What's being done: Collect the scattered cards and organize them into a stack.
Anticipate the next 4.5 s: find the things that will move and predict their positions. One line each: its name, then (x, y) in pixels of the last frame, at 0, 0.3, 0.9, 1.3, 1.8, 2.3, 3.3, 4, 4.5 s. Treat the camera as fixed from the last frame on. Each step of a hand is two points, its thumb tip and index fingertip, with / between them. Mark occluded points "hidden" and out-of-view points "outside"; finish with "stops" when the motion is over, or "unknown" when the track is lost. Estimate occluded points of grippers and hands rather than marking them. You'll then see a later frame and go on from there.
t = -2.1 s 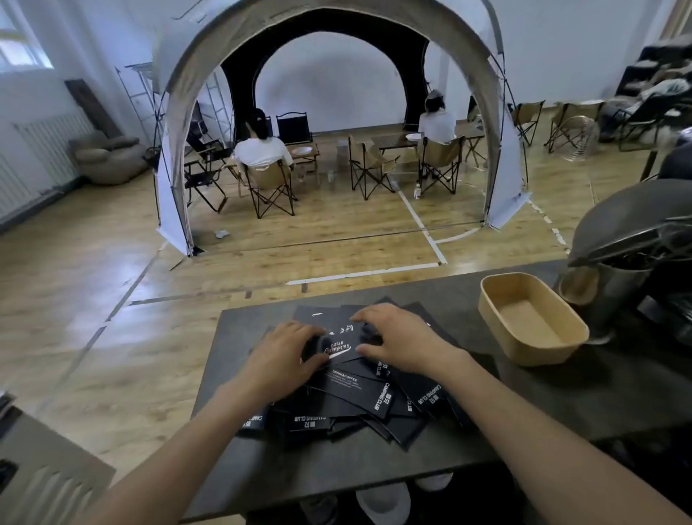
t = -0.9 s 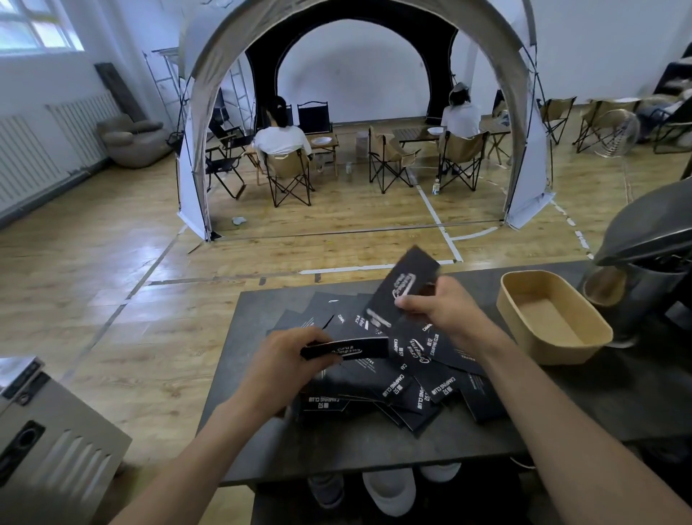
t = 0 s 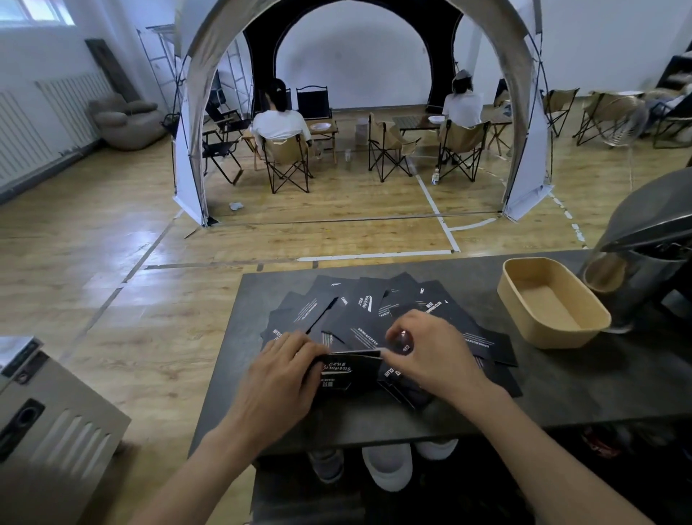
stack of black cards: (348, 368) (346, 383) (360, 406) (361, 402) (351, 407) (364, 400) (372, 404) (367, 406) (366, 403)
black printed card: hidden (362, 337) (411, 355) (406, 361) (349, 374) hidden hidden hidden hidden
black printed card: hidden hidden hidden hidden hidden (380, 338) (364, 383) hidden hidden
black printed card: hidden hidden hidden hidden hidden hidden (364, 326) (374, 308) (368, 397)
left hand: (320, 364)/(326, 354) (321, 377)/(327, 370) (339, 412)/(345, 393) (340, 410)/(348, 390) (336, 410)/(330, 355) (345, 404)/(349, 387) (348, 412)/(331, 342) (348, 407)/(346, 397) (351, 406)/(364, 380)
right hand: (378, 352)/(390, 344) (369, 366)/(380, 331) (440, 349)/(415, 343) (435, 372)/(414, 353) (362, 390)/(352, 376) (381, 332)/(389, 310) (391, 383)/(380, 369) (386, 306)/(380, 291) (401, 381)/(382, 361)

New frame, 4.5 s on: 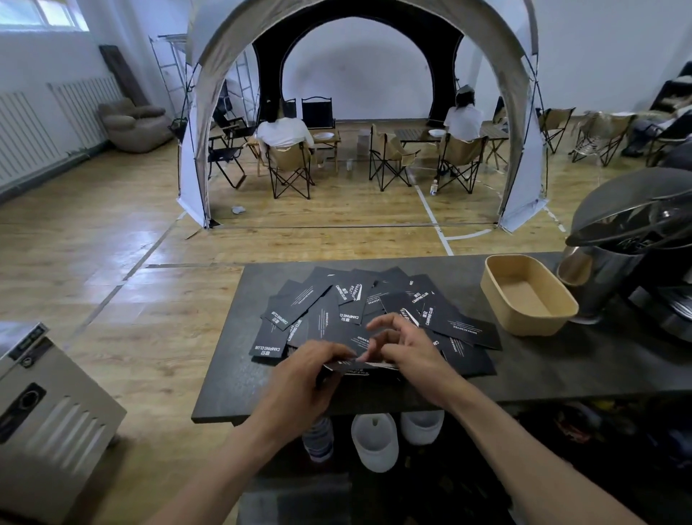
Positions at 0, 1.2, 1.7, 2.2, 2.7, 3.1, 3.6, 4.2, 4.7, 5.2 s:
stack of black cards: (355, 371) (352, 372) (359, 374) (356, 373) (367, 366) (378, 369) (374, 365) (385, 355) (387, 359) (395, 357)
black printed card: hidden hidden (360, 340) (393, 292) (376, 351) hidden hidden hidden hidden hidden
black printed card: hidden hidden hidden hidden (397, 308) (399, 317) (396, 328) hidden hidden hidden
black printed card: (463, 327) (463, 327) (463, 327) hidden hidden hidden hidden (462, 323) (418, 319) hidden
left hand: (341, 373)/(353, 349) (342, 375)/(341, 359) (341, 381)/(344, 364) (339, 378)/(337, 366) (350, 369)/(360, 350) (363, 375)/(363, 364) (362, 376)/(356, 315) (368, 358)/(372, 345) (372, 364)/(374, 349) (381, 364)/(377, 350)
right hand: (387, 355)/(371, 336) (372, 358)/(364, 344) (381, 354)/(383, 329) (389, 318)/(391, 295) (416, 312)/(417, 322) (390, 329)/(405, 298) (415, 339)/(411, 295) (451, 327)/(452, 308) (426, 308)/(425, 308) (434, 321)/(441, 308)

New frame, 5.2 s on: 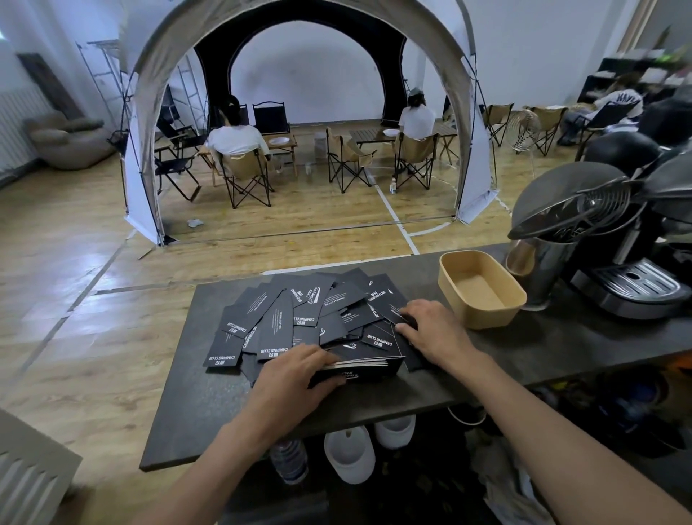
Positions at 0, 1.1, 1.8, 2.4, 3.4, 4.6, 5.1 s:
stack of black cards: (357, 369) (364, 374) (361, 379) (364, 379) (381, 376) (384, 376) (365, 372)
black printed card: hidden (412, 326) (421, 346) (405, 349) hidden hidden hidden
black printed card: hidden hidden hidden hidden hidden (420, 310) (403, 338)
left hand: (343, 378)/(339, 363) (351, 380)/(348, 365) (352, 388)/(346, 370) (350, 387)/(339, 358) (370, 383)/(372, 355) (370, 381)/(363, 368) (353, 382)/(353, 338)
right hand: (396, 325)/(401, 310) (408, 354)/(418, 330) (416, 342)/(416, 324) (393, 332)/(389, 331) (420, 353)/(434, 334) (424, 348)/(430, 311) (406, 342)/(389, 346)

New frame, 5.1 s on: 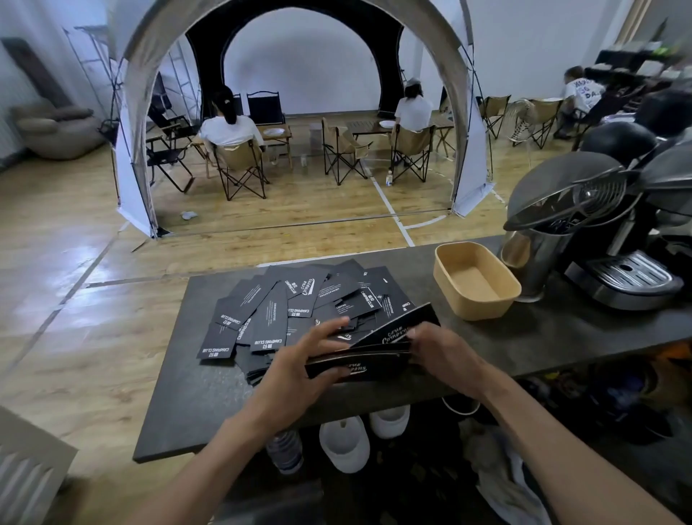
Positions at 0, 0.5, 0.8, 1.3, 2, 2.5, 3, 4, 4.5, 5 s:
stack of black cards: (359, 363) (324, 372) (304, 366) (306, 380) (288, 378) (284, 384) (285, 382) (284, 380) (260, 383) (256, 384)
black printed card: (270, 316) (270, 316) (270, 316) (270, 316) (270, 316) (278, 310) (299, 317) (287, 329) hidden hidden
left hand: (348, 373)/(347, 329) (325, 381)/(322, 362) (294, 382)/(285, 362) (295, 384)/(284, 369) (275, 380)/(259, 371) (274, 394)/(254, 381) (275, 391)/(251, 381) (275, 392)/(260, 365) (248, 401)/(237, 374) (245, 392)/(233, 379)
right hand: (401, 333)/(383, 337) (351, 351)/(333, 345) (297, 290)/(320, 255) (312, 305)/(330, 265) (284, 312)/(289, 305) (295, 325)/(297, 304) (297, 327)/(297, 315) (310, 349)/(304, 328) (258, 303)/(241, 286) (243, 309)/(239, 308)

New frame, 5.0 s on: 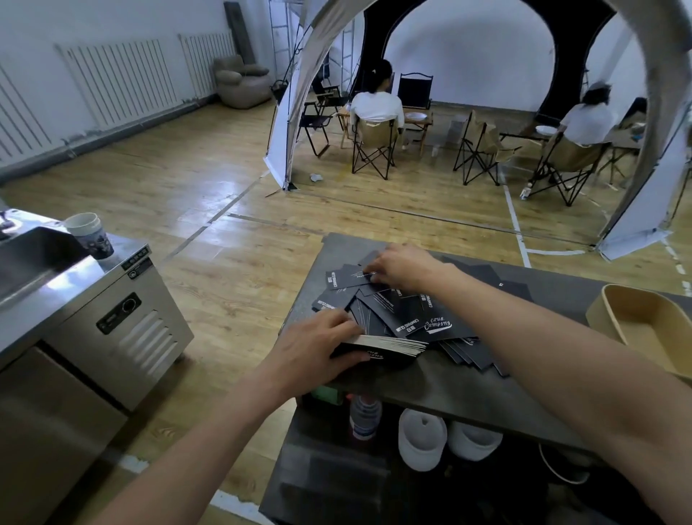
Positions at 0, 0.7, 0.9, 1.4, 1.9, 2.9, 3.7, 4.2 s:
stack of black cards: (378, 349) (377, 348) (377, 350) (386, 352) (387, 352) (386, 348) (401, 355) (425, 366)
black printed card: (351, 278) (337, 297) (351, 304) hidden hidden hidden hidden hidden
black printed card: hidden hidden hidden hidden hidden (386, 277) (452, 295) (448, 335)
left hand: (369, 352)/(358, 335) (362, 356)/(362, 325) (363, 353)/(353, 332) (374, 360)/(360, 328) (375, 356)/(363, 337) (378, 355)/(362, 336) (390, 361)/(372, 340) (422, 376)/(405, 346)
right hand: (372, 277)/(367, 274) (358, 306)/(344, 281) (354, 289)/(343, 285) (405, 300)/(405, 316) (418, 322)/(418, 308) (395, 276)/(390, 265) (468, 284)/(450, 288) (459, 329)/(463, 312)

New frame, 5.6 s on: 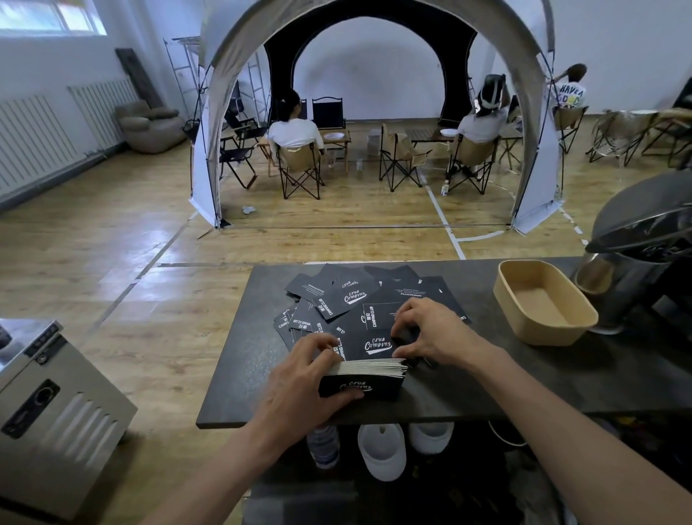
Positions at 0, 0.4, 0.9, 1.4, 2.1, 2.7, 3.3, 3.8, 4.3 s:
stack of black cards: (362, 378) (370, 367) (376, 368) (379, 372) (361, 366) (362, 364) (374, 366) (380, 366) (376, 372)
black printed card: (387, 315) (387, 315) (394, 313) (405, 321) hidden hidden hidden hidden hidden
black printed card: hidden hidden hidden hidden hidden hidden (405, 328) (426, 287) (423, 325)
left hand: (361, 391)/(340, 365) (374, 382)/(352, 350) (374, 385)/(355, 358) (371, 392)/(369, 332) (355, 382)/(351, 339) (358, 376)/(346, 353) (371, 379)/(370, 346) (377, 378)/(372, 347) (372, 385)/(362, 355)
right hand: (392, 356)/(391, 335) (408, 354)/(397, 321) (424, 320)/(407, 292) (404, 323)/(408, 315) (375, 335)/(370, 306) (379, 323)/(381, 289) (407, 327)/(410, 305) (423, 313)/(415, 280) (415, 319)/(402, 298)

